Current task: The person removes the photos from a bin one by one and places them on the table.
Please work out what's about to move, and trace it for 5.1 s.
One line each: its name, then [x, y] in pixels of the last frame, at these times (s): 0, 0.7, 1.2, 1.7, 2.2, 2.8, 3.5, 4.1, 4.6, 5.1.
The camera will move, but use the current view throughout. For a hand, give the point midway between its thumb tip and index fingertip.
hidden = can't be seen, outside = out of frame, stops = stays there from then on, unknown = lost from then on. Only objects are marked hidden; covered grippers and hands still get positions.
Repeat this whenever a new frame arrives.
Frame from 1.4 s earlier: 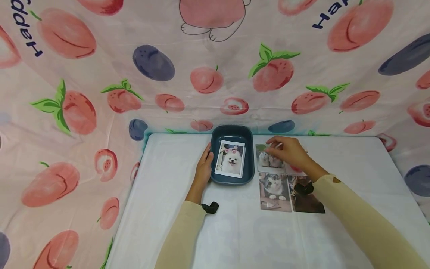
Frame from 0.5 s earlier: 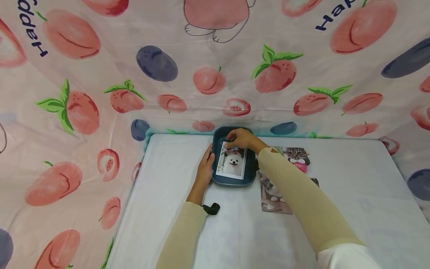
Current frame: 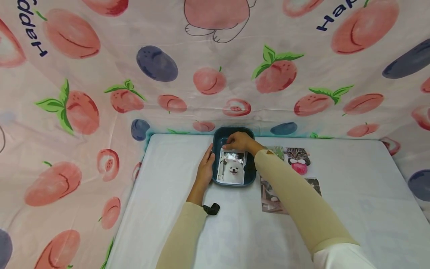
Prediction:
white dog photo: [231, 166] [231, 166] [231, 166] [230, 166] [237, 159] [280, 162] [320, 171] [339, 187] [341, 194] [341, 197]
right hand: [227, 145] [229, 150] [227, 149] [227, 150] [240, 141] [283, 143] [322, 152] [336, 167] [337, 174] [336, 176]

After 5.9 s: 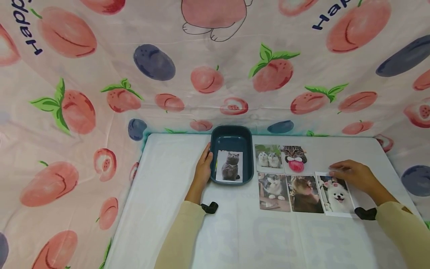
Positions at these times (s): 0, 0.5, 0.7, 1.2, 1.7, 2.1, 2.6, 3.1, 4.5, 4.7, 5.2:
gray cat photo: [230, 167] [230, 167] [230, 167] [230, 167] [230, 166] [229, 167] [230, 166] [229, 166] [232, 163] [238, 157] [275, 150]
right hand: [329, 169] [292, 154] [274, 147] [237, 136] [222, 146] [224, 146] [229, 152] [230, 151] [236, 152] [244, 143] [282, 136]

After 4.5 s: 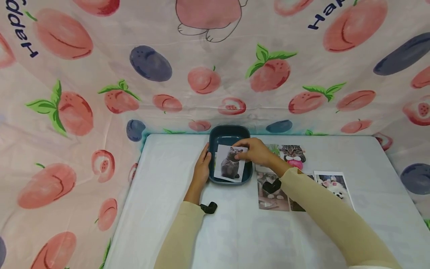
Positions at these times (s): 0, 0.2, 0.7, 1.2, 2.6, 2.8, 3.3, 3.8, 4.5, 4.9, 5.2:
gray cat photo: [230, 163] [236, 157] [273, 150] [307, 148] [323, 154] stops
right hand: [234, 152] [242, 143] [280, 135] [310, 133] [325, 139] [325, 139] [323, 140] [282, 128] [226, 141] [222, 152] [222, 154]

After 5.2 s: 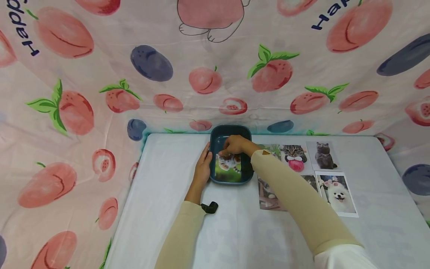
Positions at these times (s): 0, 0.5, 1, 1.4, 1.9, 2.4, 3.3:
tiger cub photo: [228, 167] [228, 165] [230, 166] [230, 166] [253, 146] [319, 161] [362, 172]
right hand: [223, 153] [224, 152] [228, 153] [233, 154] [261, 134] [323, 146] [365, 155]

